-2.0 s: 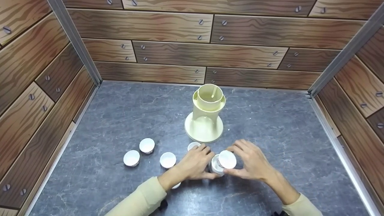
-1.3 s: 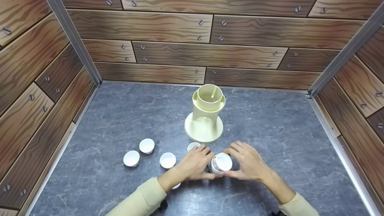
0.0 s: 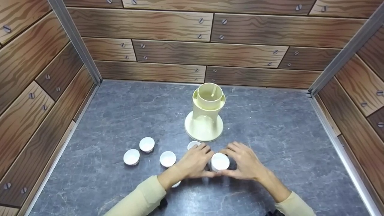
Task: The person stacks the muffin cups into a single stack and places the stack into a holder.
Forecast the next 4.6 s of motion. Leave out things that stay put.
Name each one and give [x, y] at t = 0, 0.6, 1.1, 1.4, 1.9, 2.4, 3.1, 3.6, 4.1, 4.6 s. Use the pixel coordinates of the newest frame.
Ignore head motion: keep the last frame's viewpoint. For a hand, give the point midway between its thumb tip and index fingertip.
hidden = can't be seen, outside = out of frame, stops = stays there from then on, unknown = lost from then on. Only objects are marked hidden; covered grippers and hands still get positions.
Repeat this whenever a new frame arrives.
white paper muffin cup: [193, 146] [193, 146] [193, 146] [193, 146] [193, 146] [193, 146] [197, 149] [196, 150] [197, 151] [198, 153]
left hand: [221, 166] [222, 167] [217, 164] [213, 160] [207, 156] [206, 152] [203, 150] [202, 150] [202, 152] [203, 154]

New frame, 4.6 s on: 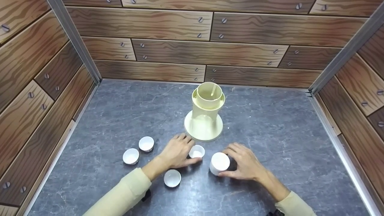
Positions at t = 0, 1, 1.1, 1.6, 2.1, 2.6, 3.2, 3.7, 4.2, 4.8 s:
white paper muffin cup: [197, 152] [200, 156] [201, 156] [205, 156] [210, 155] [215, 156] [219, 159] [220, 160] stops
left hand: [202, 153] [206, 157] [207, 157] [211, 156] [217, 156] [221, 156] [225, 159] stops

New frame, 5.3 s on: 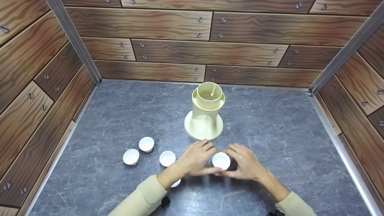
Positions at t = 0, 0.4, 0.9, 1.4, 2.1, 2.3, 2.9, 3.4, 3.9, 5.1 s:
left hand: [225, 162] [225, 162] [225, 162] [221, 161] [211, 160] [206, 159] [190, 158] [183, 158] [177, 157] [176, 160]

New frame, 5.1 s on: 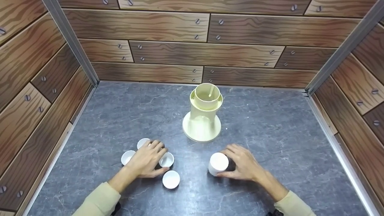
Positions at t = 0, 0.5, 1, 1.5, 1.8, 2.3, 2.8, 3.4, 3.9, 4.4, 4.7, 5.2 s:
white paper muffin cup: [166, 160] [166, 160] [169, 157] [179, 157] [185, 158] [191, 160] [198, 159] [202, 157] [210, 157] [217, 159] [218, 160] [219, 161]
left hand: [174, 161] [173, 161] [177, 158] [187, 158] [192, 159] [198, 160] [204, 160] [209, 157] [216, 158] [222, 160] stops

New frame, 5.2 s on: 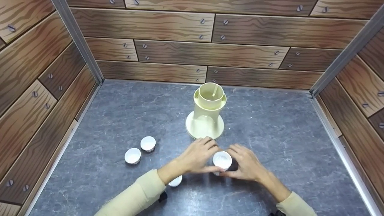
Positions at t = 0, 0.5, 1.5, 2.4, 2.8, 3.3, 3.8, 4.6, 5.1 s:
left hand: [227, 162] [226, 162] [225, 162] [222, 161] [214, 163] [202, 164] [194, 168] [184, 173] [181, 177]

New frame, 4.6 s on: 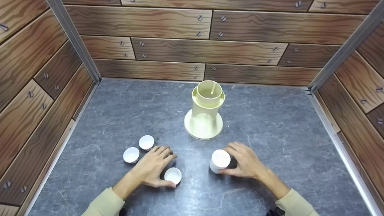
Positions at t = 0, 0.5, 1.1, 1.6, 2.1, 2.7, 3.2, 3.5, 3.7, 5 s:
white paper muffin cup: [173, 176] [173, 176] [173, 177] [174, 177] [178, 175] [185, 170] [193, 166] [196, 161] [198, 161] [214, 157]
left hand: [183, 171] [180, 176] [179, 178] [180, 178] [185, 176] [191, 171] [199, 167] [201, 163] [203, 161] [219, 158]

